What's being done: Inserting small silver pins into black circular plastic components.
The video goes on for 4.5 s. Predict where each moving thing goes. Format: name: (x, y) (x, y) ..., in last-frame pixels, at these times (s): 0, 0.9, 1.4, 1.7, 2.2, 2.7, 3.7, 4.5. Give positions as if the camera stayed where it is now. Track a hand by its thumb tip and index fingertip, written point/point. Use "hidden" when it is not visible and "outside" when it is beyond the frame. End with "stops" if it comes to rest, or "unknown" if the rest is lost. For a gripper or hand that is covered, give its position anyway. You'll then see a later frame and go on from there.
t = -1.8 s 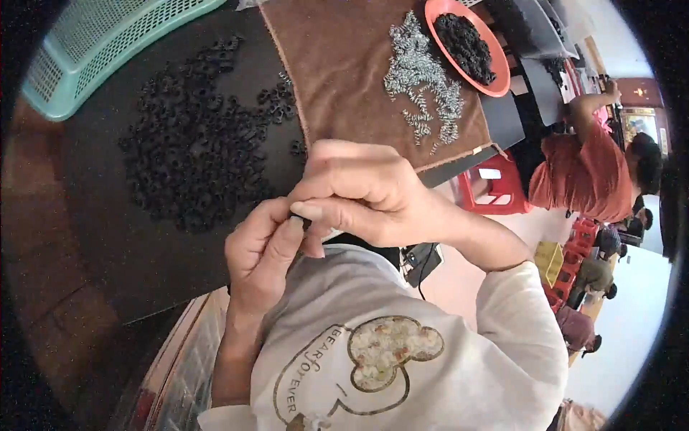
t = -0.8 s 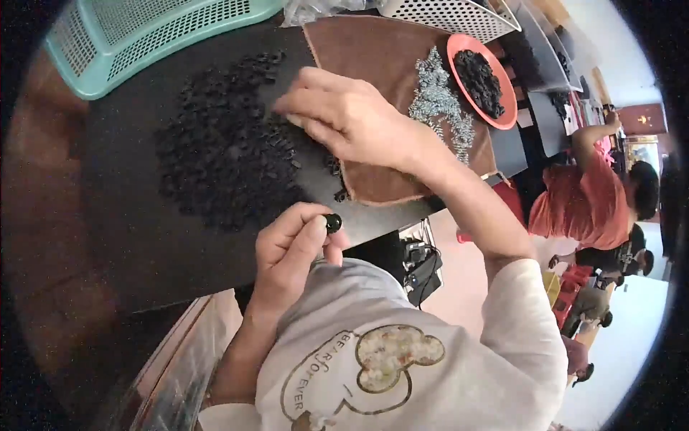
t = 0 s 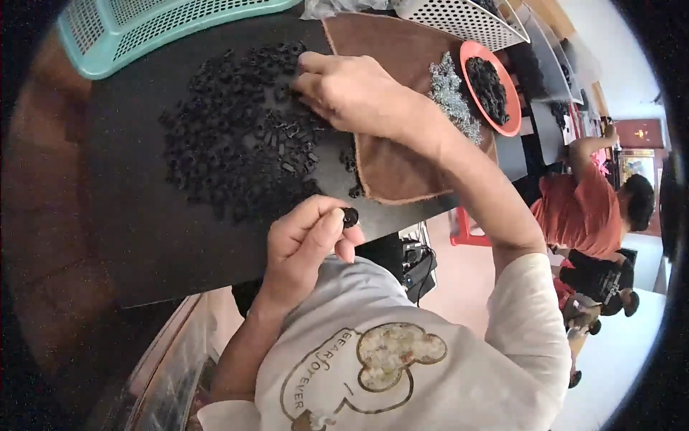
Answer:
black round plastic housing: (349, 217) (335, 210) (336, 212) (337, 213) (338, 216) (346, 216) (346, 208) (357, 215)
small black plastic insert: hidden (354, 164) (357, 201) (353, 204) (353, 209) (358, 209) (354, 205) (359, 210)
left hand: (335, 216)/(353, 219) (322, 208)/(341, 212) (319, 209)/(338, 206) (320, 209)/(339, 204) (321, 212)/(338, 206) (326, 213)/(341, 210) (337, 211)/(346, 205) (349, 218)/(357, 216)
right hand: (319, 101)/(312, 94) (355, 157)/(357, 154) (368, 198)/(360, 192) (366, 203)/(359, 197) (364, 212)/(358, 206) (369, 212)/(357, 202) (372, 203)/(359, 199) (367, 236)/(376, 203)

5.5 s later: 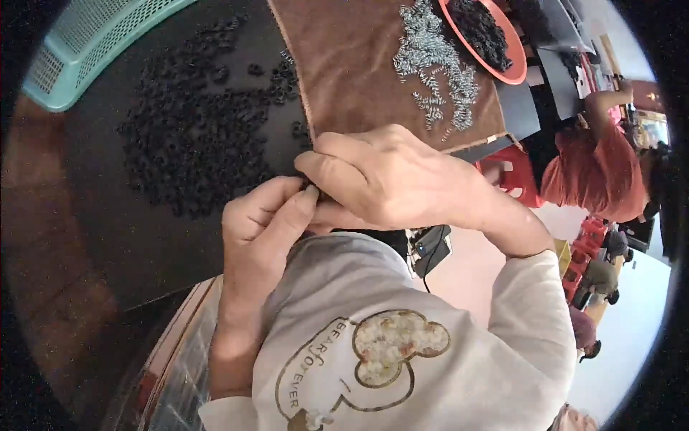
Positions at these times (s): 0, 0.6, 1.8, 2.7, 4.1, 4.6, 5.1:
black round plastic housing: (310, 189) (293, 179) hidden hidden hidden hidden hidden
left hand: (308, 191)/(327, 195) (288, 191)/(297, 177) (293, 204)/(322, 209) (304, 197)/(327, 203) (268, 201)/(291, 190) (273, 210)/(301, 216) (273, 209)/(301, 214)
right hand: (325, 215)/(329, 175) (312, 207)/(321, 180) (432, 40)/(432, 31) (244, 75)/(245, 62) (312, 238)/(299, 204) (447, 94)/(443, 81) (410, 92)/(413, 83)

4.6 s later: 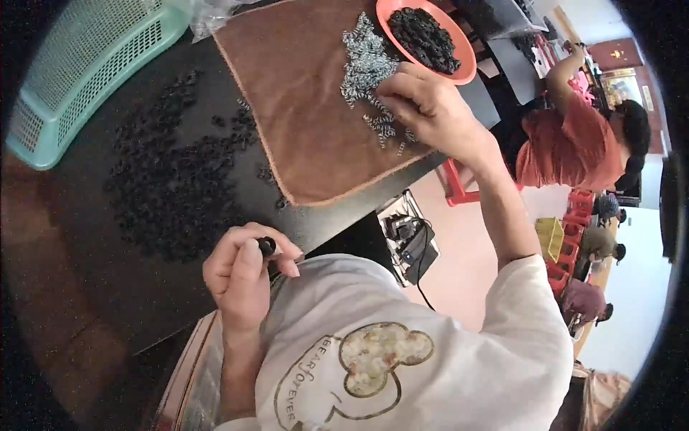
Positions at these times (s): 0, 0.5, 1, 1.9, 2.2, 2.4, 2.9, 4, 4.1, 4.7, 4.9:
black round plastic housing: (266, 247) (268, 246) (263, 233) (267, 239) (266, 239) (265, 239) (243, 235) (256, 236) (253, 234) (237, 227) (239, 227)
small silver spring: hidden hidden (300, 200) (265, 236) (267, 237) hidden hidden (257, 235) (255, 233) (240, 224) hidden
small black plastic insert: (219, 121) (219, 121) (219, 121) (219, 121) (219, 121) (219, 121) (219, 121) (212, 124) (211, 124) (247, 219) (235, 227)
left hand: (248, 243)/(274, 245) (247, 242)/(273, 242) (241, 233)/(268, 230) (243, 241)/(270, 233) (244, 239)/(273, 236) (241, 237)/(273, 240) (224, 233)/(258, 234) (235, 233)/(267, 240) (232, 233)/(265, 241) (215, 232)/(249, 227) (214, 231)/(248, 224)
right hand: (395, 107)/(389, 94) (359, 112)/(361, 102) (335, 188)/(334, 178) (291, 232)/(297, 226) (291, 239)/(294, 225) (274, 242)/(285, 231) (258, 239)/(262, 227) (227, 119)/(222, 110) (223, 123)/(216, 112) (257, 209)/(252, 205) (247, 224)/(242, 219)

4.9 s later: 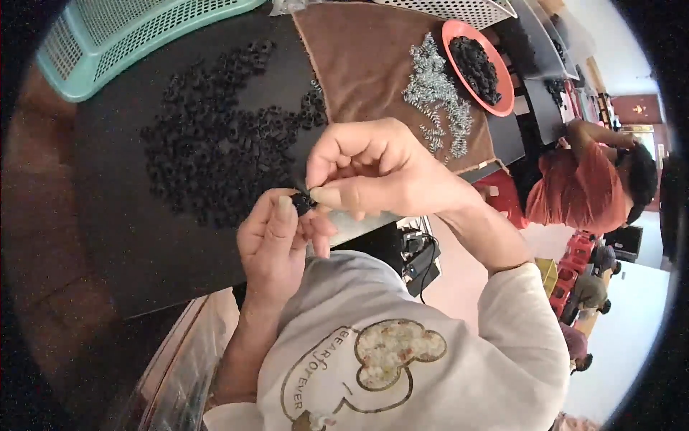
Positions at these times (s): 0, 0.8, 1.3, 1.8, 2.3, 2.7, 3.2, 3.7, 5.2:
black round plastic housing: (300, 203) (310, 212) (317, 217) (322, 222) (323, 219) (333, 215) (335, 223) hidden hidden
small black plastic insert: (311, 199) (321, 206) (324, 210) (329, 215) (331, 212) (334, 202) (334, 214) hidden hidden
left hand: (275, 202)/(308, 202) (290, 207)/(317, 204) (301, 213)/(320, 209) (304, 216)/(322, 214) (311, 218)/(325, 216) (319, 214)/(335, 216) (320, 227)/(331, 215) (337, 223)/(349, 228) (386, 232)/(372, 236)
right hand: (326, 199)/(320, 193) (333, 206)/(326, 202) (339, 214)/(336, 209) (339, 224)/(331, 210) (342, 222)/(316, 192) (346, 212)/(346, 205) (351, 235)/(359, 206) (375, 204)/(391, 172) (378, 134)/(373, 117)

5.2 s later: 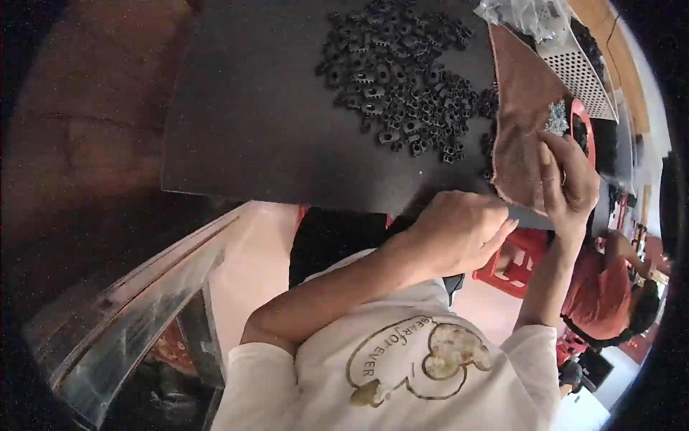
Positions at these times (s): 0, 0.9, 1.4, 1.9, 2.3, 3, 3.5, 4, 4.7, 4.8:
left hand: (508, 228)/(492, 228) (274, 188)/(281, 183) (301, 153)/(306, 150) (279, 167)/(282, 163) (267, 186)/(268, 181) (264, 211)/(262, 204) (255, 261)/(330, 249) (394, 94)/(446, 94) (476, 138)/(495, 151) (480, 150)/(496, 161)
right hand: (544, 151)/(545, 138) (469, 253)/(491, 201) (485, 240)/(499, 217) (504, 239)/(516, 226) (514, 118)/(517, 103) (477, 78)/(471, 61) (483, 63)/(481, 48) (493, 102)/(500, 65) (522, 187)/(532, 160) (517, 194)/(526, 172)

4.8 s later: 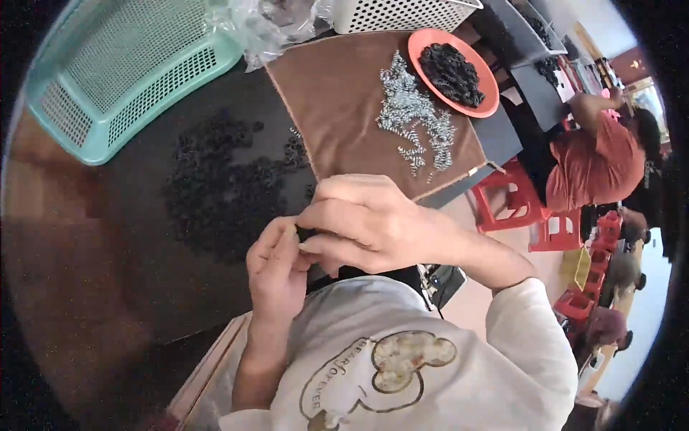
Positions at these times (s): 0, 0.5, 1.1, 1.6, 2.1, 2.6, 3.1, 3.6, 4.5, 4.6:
black round plastic housing: (305, 233) (326, 261) (322, 239) (310, 231) (307, 235) (305, 239) (308, 248) (293, 246) (298, 244) (299, 244)
small silver spring: hidden hidden hidden (390, 163) (307, 228) (308, 239) (310, 248) (295, 246) (301, 243) (303, 243)
left hand: (283, 228)/(310, 219) (298, 248)/(327, 244) (308, 229)/(327, 239) (291, 225)/(316, 232) (285, 227)/(310, 228) (286, 227)/(308, 233) (289, 241)/(311, 249) (277, 237)/(303, 248) (273, 236)/(297, 238) (273, 236)/(297, 238)
right hand: (320, 250)/(318, 225) (333, 276)/(316, 241) (437, 135)/(427, 122) (409, 160)/(401, 150) (321, 236)/(311, 227) (318, 248)/(304, 224) (280, 129)/(269, 119) (279, 135)/(272, 125) (317, 243)/(311, 237) (316, 243)/(310, 238)

